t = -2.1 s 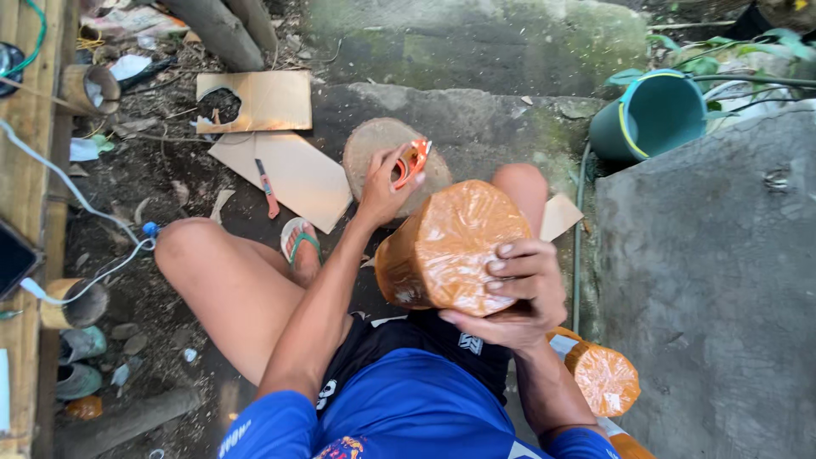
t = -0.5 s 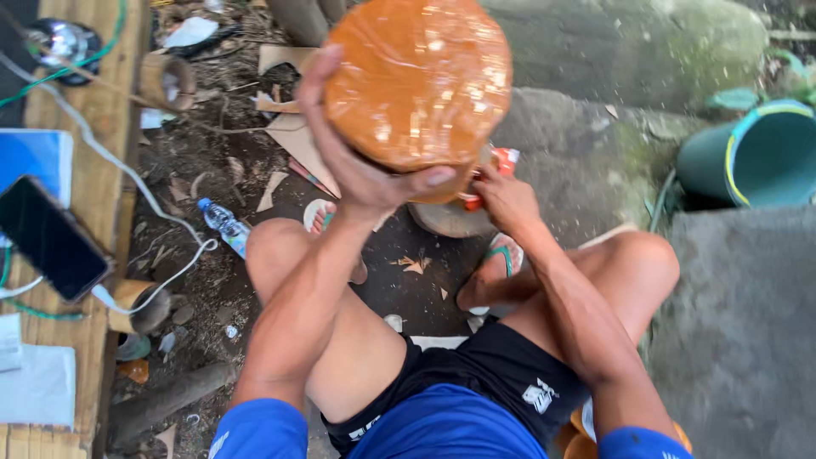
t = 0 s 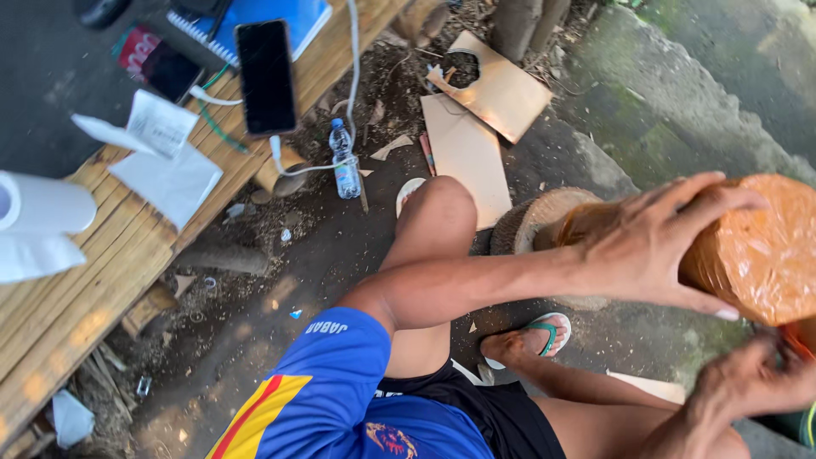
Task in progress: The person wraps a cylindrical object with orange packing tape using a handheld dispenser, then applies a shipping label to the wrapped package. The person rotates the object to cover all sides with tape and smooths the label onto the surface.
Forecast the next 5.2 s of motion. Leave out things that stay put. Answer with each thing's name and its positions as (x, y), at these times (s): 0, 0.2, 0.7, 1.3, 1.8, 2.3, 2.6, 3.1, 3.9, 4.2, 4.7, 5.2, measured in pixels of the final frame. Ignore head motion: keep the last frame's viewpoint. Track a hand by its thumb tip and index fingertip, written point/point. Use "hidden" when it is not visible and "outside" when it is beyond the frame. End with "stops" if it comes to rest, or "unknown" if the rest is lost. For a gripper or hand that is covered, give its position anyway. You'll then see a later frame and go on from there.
orange tape-wrapped cylindrical package: (708, 246) (684, 254) (653, 290) (653, 290) (653, 290) (688, 241) (737, 219) (688, 181) (627, 200) (631, 203) stops
red tape dispenser with orange tape: (799, 342) (750, 313) (585, 217) (133, 214) (158, 218) hidden hidden hidden hidden hidden hidden hidden
white printed shipping label: (156, 124) (156, 124) (156, 124) (156, 124) (163, 110) (323, 97) (600, 95) (634, 114) (622, 129) (630, 130) (631, 132) (665, 194)
left hand: (727, 323)/(757, 198) (715, 329)/(734, 215) (499, 240)/(562, 225) (187, 245)/(59, 210) (137, 153)/(125, 103) (292, 143)/(284, 108) (589, 117)/(616, 116) (668, 154)/(629, 146) (626, 174)/(625, 145) (633, 173)/(638, 147) (626, 174)/(641, 143) (668, 216)/(691, 173)
right hand: (756, 340)/(781, 328) (802, 368)/outside (542, 296)/(557, 280) (475, 334)/(457, 287) (582, 359)/(585, 316) (609, 271)/(719, 217) (681, 220)/outside (588, 215)/(676, 205) (568, 231)/(664, 219) (580, 236)/(667, 216) (595, 241)/(673, 223) (667, 207)/(724, 152)

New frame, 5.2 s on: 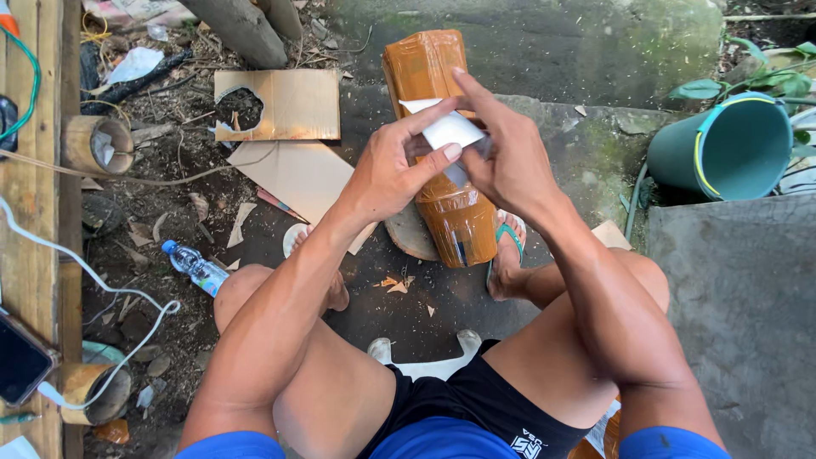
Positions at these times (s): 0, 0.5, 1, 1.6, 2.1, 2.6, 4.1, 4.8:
white printed shipping label: (446, 130) (473, 112) (484, 138) (510, 150) (505, 142) (498, 144) (477, 175) (485, 184)
left hand: (457, 152)/(453, 95) (440, 140)/(408, 79) (455, 171)/(456, 135) (477, 195)/(483, 162) (467, 193)/(471, 160) (464, 192)/(469, 155) (448, 127)/(443, 121) (461, 150)/(462, 143)
right hand: (455, 140)/(457, 65) (502, 107)/(475, 104) (541, 85)/(525, 91) (568, 96)/(547, 101) (567, 85)/(546, 92) (554, 85)/(537, 92) (508, 113)/(515, 87) (482, 144)/(478, 131)

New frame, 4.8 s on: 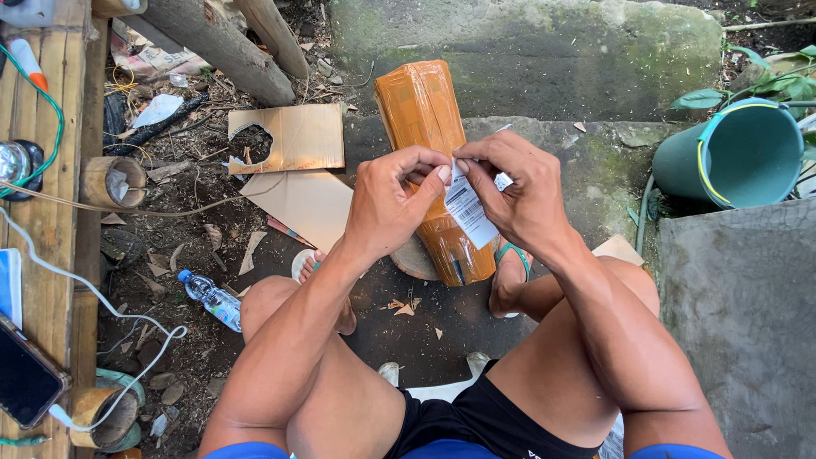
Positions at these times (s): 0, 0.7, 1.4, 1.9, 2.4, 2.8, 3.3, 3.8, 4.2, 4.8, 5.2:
white printed shipping label: (472, 201) (473, 202) (476, 226) (448, 193) (446, 158) (449, 160) (431, 161) stops
white label backing paper: hidden hidden hidden hidden hidden hidden (417, 197) (407, 202) (404, 198) (402, 196) (399, 193)
left hand: (445, 170)/(448, 164) (446, 169)/(448, 169) (447, 174)/(451, 179) (426, 183)/(410, 195) (417, 172)/(400, 113) (440, 160)/(445, 137) (404, 188)/(396, 192) (391, 199)/(384, 204) (391, 196)/(384, 201) (387, 195)/(376, 199) (382, 196)/(369, 199)
right hand: (466, 164)/(460, 152) (464, 173)/(457, 156) (466, 188)/(462, 172) (470, 154)/(475, 148) (483, 122)/(484, 117) (466, 132)/(467, 119) (458, 136)/(463, 128) (456, 134)/(461, 124) (454, 137)/(461, 123) (452, 138)/(461, 114) (452, 141)/(466, 102)

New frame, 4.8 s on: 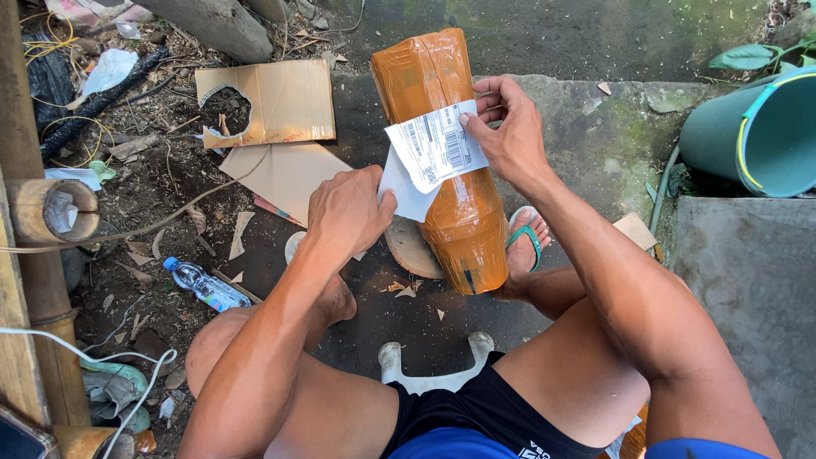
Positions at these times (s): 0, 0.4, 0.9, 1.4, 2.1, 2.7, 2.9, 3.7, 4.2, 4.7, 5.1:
orange tape-wrapped cylindrical package: (442, 161) (445, 159) (434, 163) (430, 163) (432, 174) (442, 167) (439, 168) (446, 166) (452, 163) stops
white printed shipping label: (437, 144) (440, 143) (422, 151) (421, 150) (414, 154) (425, 144) (419, 150) (449, 139) (432, 152) (450, 138) (433, 141)
white label backing paper: (405, 191) (402, 188) (389, 201) (246, 142) (367, 66) (382, 68) (382, 79) (404, 77) (412, 70) (417, 71) (396, 84)
left hand: (389, 192)/(376, 194) (383, 192)/(368, 193) (364, 198)/(353, 197) (216, 152)/(196, 150) (343, 81)/(350, 86) (360, 73)/(369, 73) (384, 91)/(363, 74) (404, 84)/(385, 60) (412, 79)/(391, 55) (416, 80)/(398, 63) (394, 92)/(385, 75)
right hand: (463, 120)/(475, 89) (463, 123)/(481, 74) (455, 126)/(464, 107) (458, 130)/(455, 129) (447, 155)/(441, 115) (437, 166)/(446, 93) (442, 175)/(439, 94) (439, 212)/(468, 115) (416, 222)/(439, 117) (396, 248)/(406, 170) (410, 206)/(424, 167)

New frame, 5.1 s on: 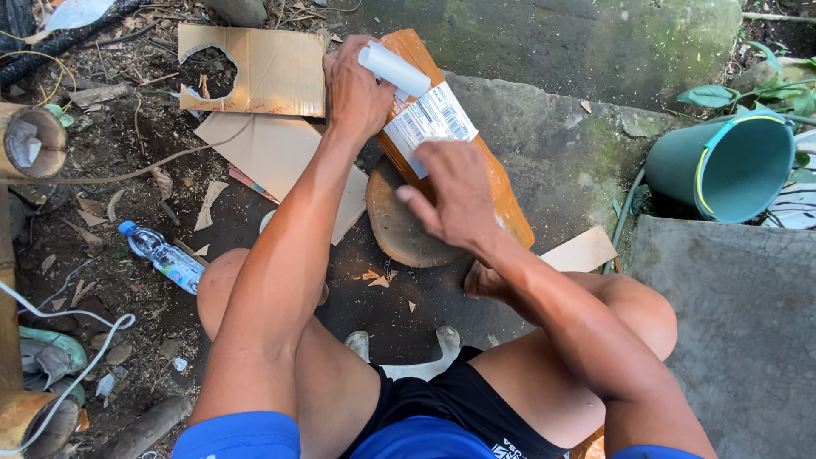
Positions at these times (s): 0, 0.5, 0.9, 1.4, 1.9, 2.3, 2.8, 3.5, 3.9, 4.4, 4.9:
orange tape-wrapped cylindrical package: (446, 147) (437, 157) (439, 148) (469, 106) (502, 99) (499, 103) (497, 129) (502, 142) (507, 138) (506, 140) (505, 146)
white printed shipping label: (430, 128) (421, 134) (436, 136) (445, 193) (474, 187) (468, 194) (461, 208) (463, 214) (463, 212) (463, 213) hidden
white label backing paper: (395, 69) (377, 83) (354, 29) (382, 17) (411, 37) (410, 52) (429, 65) (455, 65) (450, 61) (455, 61) (463, 62)
left hand: (393, 77)/(386, 58) (380, 88)/(371, 70) (356, 30)/(351, 26) (382, 42)/(412, 40) (424, 52)/(448, 48) (425, 72)/(447, 64) (430, 86)/(438, 83) (442, 86)/(446, 80) (442, 81)/(442, 84) (442, 83)/(446, 86) (447, 83)/(449, 87)
right hand: (400, 190)/(417, 153) (438, 169)/(475, 163) (436, 203)/(479, 144) (436, 210)/(469, 132) (607, 194)/(659, 51) (625, 57)/(572, 12) (606, 85)/(565, 58) (541, 167)/(611, 69) (550, 203)/(623, 65) (524, 205)/(618, 67) (513, 229)/(628, 77)

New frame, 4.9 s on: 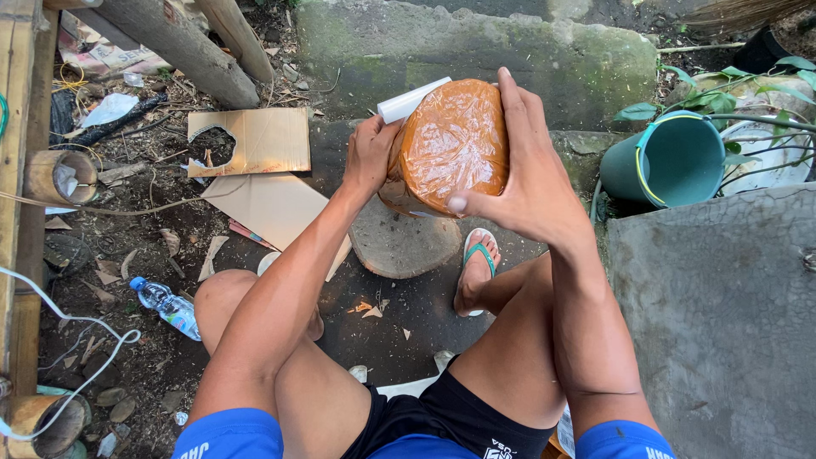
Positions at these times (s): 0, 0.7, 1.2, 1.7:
orange tape-wrapped cylindrical package: (446, 150) (435, 141) (521, 181) hidden
white label backing paper: (409, 99) (401, 98) (388, 105) (369, 191)
left hand: (398, 115)/(403, 122) (389, 116)/(386, 126) (359, 110)/(354, 125) (357, 167)/(371, 168)
right hand: (450, 199)/(504, 70) (408, 156)/(483, 64) (509, 199)/(583, 143) unknown

